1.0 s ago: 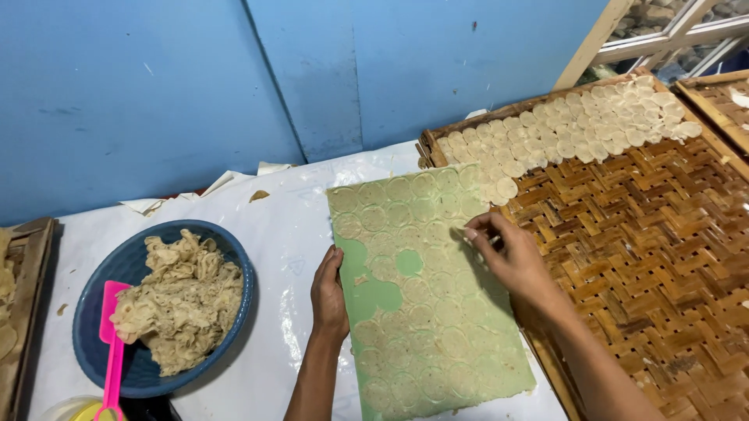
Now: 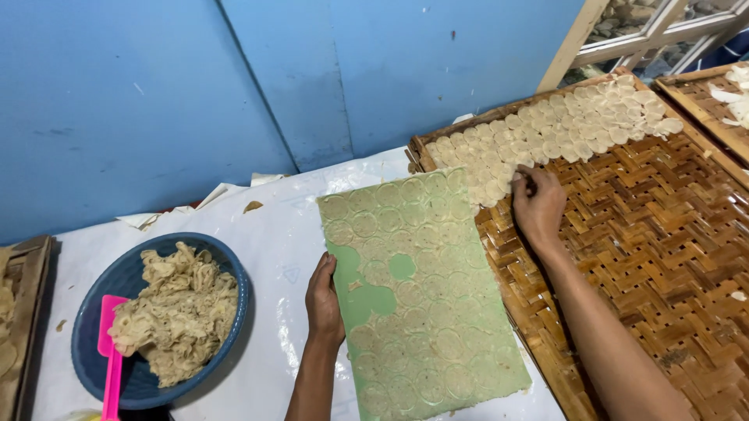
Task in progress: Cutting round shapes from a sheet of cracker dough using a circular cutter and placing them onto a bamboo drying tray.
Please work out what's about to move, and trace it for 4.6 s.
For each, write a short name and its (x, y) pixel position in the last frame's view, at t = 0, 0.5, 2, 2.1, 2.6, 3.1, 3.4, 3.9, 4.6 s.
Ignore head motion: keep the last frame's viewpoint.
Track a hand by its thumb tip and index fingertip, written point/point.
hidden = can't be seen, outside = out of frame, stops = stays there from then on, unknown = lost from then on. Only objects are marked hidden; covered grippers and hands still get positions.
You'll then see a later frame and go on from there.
thin round dough piece: (377, 272) (374, 270) (484, 228) (501, 212) (528, 175) (521, 176) stops
thin round dough piece: (408, 292) (408, 292) (408, 292) (408, 292) (408, 292) (408, 292) (408, 292) (406, 292) (428, 278)
right hand: (519, 178)/(519, 172) (387, 273)/(377, 264) (489, 232)/(488, 222) (502, 220)/(505, 211) (526, 178)/(535, 170) (526, 177)/(533, 169) (443, 256)/(438, 249) (412, 291)/(415, 285) (440, 276)/(435, 267)

